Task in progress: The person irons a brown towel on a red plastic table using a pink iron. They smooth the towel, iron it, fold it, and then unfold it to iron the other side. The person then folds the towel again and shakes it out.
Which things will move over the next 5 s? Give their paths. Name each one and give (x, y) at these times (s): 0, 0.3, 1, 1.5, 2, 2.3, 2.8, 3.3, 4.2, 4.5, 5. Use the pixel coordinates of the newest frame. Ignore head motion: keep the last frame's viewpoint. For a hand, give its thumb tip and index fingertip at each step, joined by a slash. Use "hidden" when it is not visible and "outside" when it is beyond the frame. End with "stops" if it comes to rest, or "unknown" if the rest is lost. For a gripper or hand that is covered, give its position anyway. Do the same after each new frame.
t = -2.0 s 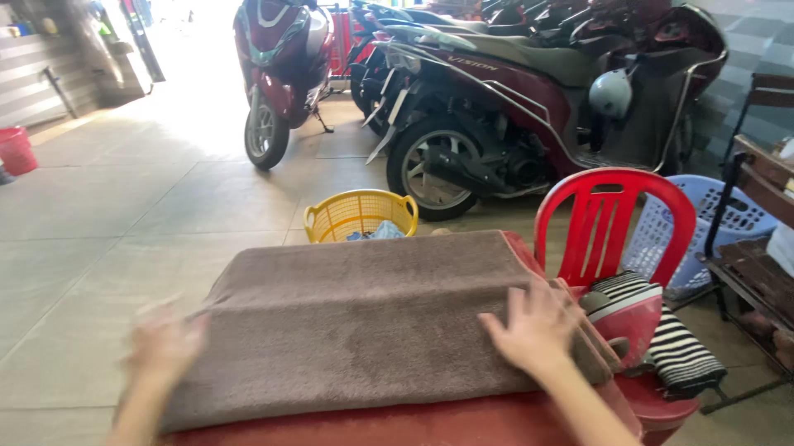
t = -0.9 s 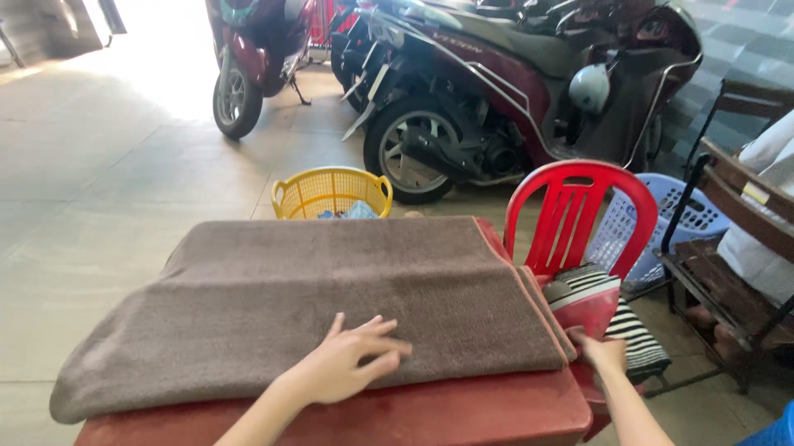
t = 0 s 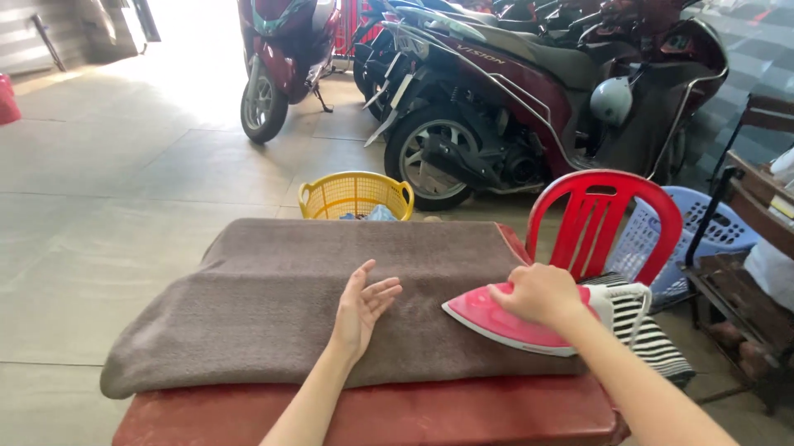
pink iron: (527, 320) (531, 348) (529, 329) (517, 305) (498, 323) (517, 372) (432, 329) (437, 319) (449, 378) (402, 333) (367, 331)
left hand: (359, 271)/(373, 261) (394, 292)/(402, 279) (418, 317)/(411, 290) (300, 291)/(290, 271) (296, 292)/(282, 272) (298, 294)/(282, 274) (296, 293)/(282, 273) (296, 293)/(282, 274) (274, 308)/(264, 281) (261, 311)/(246, 285) (257, 311)/(245, 288)
right hand: (492, 291)/(511, 293) (502, 333)/(536, 332) (487, 300)/(533, 316) (478, 274)/(504, 287) (470, 304)/(494, 303) (485, 359)/(528, 359) (408, 351)/(434, 308) (404, 306)/(442, 297) (422, 376)/(469, 358) (370, 322)/(424, 314) (332, 336)/(375, 319)

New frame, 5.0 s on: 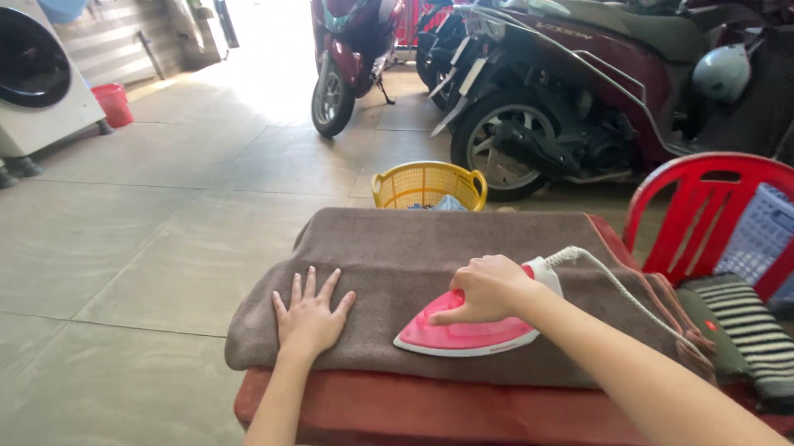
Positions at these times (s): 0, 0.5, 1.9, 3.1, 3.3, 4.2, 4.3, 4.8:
brown towel: (447, 295) (447, 295) (447, 295) (447, 295) (454, 301) (472, 301) stops
pink iron: (476, 320) (476, 333) (460, 302) (662, 361) (769, 352) (531, 291) (474, 302) (443, 312)
left hand: (351, 295)/(338, 273) (353, 297)/(340, 275) (351, 296)/(338, 274) (498, 391)/(493, 333) (545, 382)/(542, 337) (323, 303)/(306, 281) (290, 309)/(281, 291) (293, 310)/(282, 293)
right hand: (428, 323)/(468, 308) (437, 325)/(469, 315) (415, 292)/(453, 280) (597, 306)/(628, 333) (714, 284)/(749, 328) (468, 268)/(521, 272) (413, 294)/(467, 290) (391, 311)/(446, 300)

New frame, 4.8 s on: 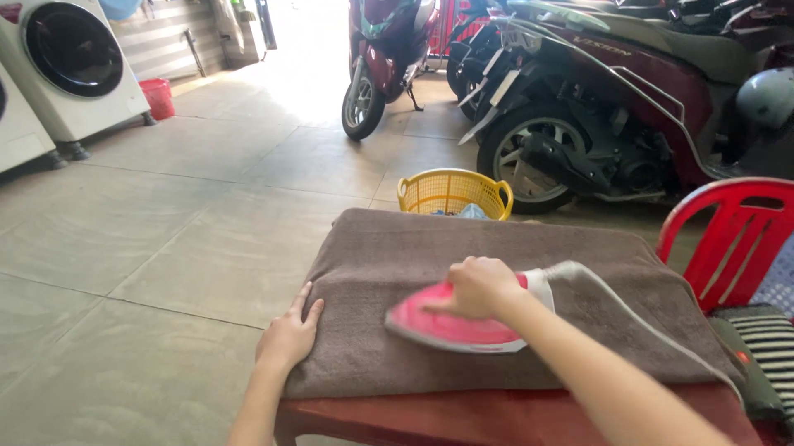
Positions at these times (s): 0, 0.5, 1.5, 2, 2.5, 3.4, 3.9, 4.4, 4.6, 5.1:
brown towel: (496, 305) (496, 305) (496, 305) (496, 305) (496, 305) (496, 305) (480, 311) (490, 303) (494, 299) (496, 299)
pink iron: (466, 315) (472, 341) (447, 314) (415, 311) (394, 343) (369, 311) (547, 386) outside outside outside
left hand: (321, 300)/(310, 283) (320, 302)/(312, 286) (318, 304)/(310, 287) (316, 304)/(310, 286) (309, 309)/(297, 307) (294, 304)/(293, 305) (296, 308)/(282, 305) (327, 286)/(318, 268) (332, 281)/(325, 269) (335, 262)/(335, 260)
right hand: (415, 309)/(470, 303) (430, 350)/(466, 331) (421, 239)/(452, 267) (368, 284)/(407, 287) (343, 343)/(386, 326) (309, 299)/(369, 297) (457, 344)/(533, 362) outside outside (748, 366)/(755, 375)

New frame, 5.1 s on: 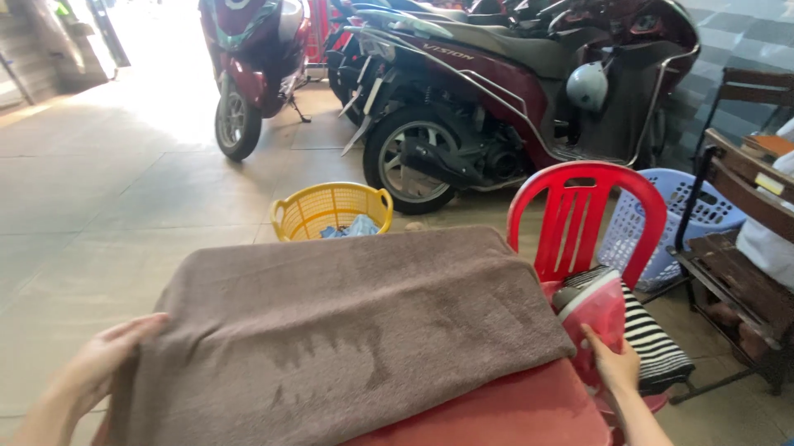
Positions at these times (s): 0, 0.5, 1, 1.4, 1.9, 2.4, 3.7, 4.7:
brown towel: (345, 328) (331, 335) (323, 338) (324, 332) (336, 325) (322, 337) (343, 351) (344, 310)
pink iron: (597, 325) (606, 351) (593, 324) stops
left hand: (161, 324)/(167, 320) (126, 348)/(163, 337) (149, 352)/(162, 332) (110, 352)/(124, 330) (130, 347)/(145, 329) (32, 344)/(12, 341) (93, 305)/(111, 322) (162, 234)/(153, 229)
right hand: (584, 326)/(592, 332) (603, 357)/(610, 363) (521, 252)/(523, 244) (477, 261)/(506, 248) (496, 258)/(520, 252) (595, 279)/(585, 274) (505, 240)/(526, 268) (525, 198)/(534, 201)

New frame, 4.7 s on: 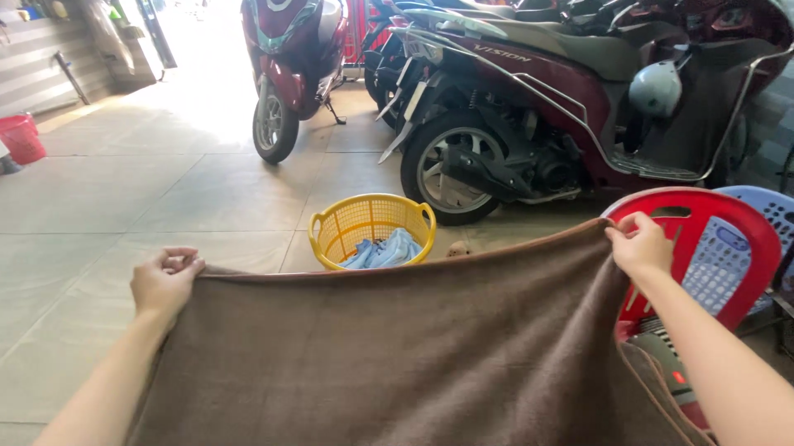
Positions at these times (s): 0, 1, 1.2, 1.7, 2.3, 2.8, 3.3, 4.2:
brown towel: (397, 359) (398, 387) (401, 385) (405, 383) (401, 383) (396, 379) (391, 386) (391, 386)
left hand: (202, 261)/(193, 256) (173, 344)/(186, 350) (169, 344)/(175, 351) (178, 345)/(170, 353) (176, 344)/(176, 351) (194, 330)/(177, 331) (422, 444)/(425, 386) (400, 401)/(411, 367)
right hand: (607, 229)/(619, 234) (580, 330)/(595, 341) (630, 326)/(639, 323) (623, 322)/(629, 335) (625, 334)/(629, 351) (651, 332)/(653, 325) outside/(471, 394) outside

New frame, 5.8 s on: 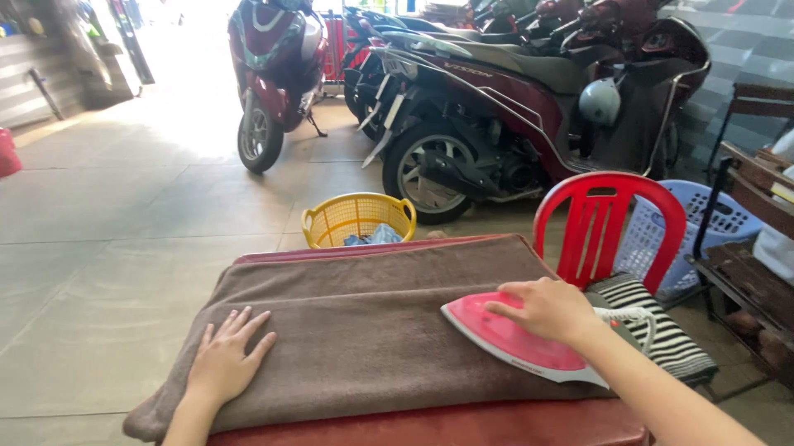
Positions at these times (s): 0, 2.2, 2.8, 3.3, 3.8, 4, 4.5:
pink iron: (526, 334) (506, 331) (499, 343) (499, 319) (481, 315) (474, 316) (512, 356)
right hand: (486, 314)/(499, 307) (468, 297)/(502, 300) (475, 326)/(500, 321) (464, 308)/(502, 301) (446, 303)/(487, 297) (438, 307)/(482, 304) (487, 357)/(518, 337)

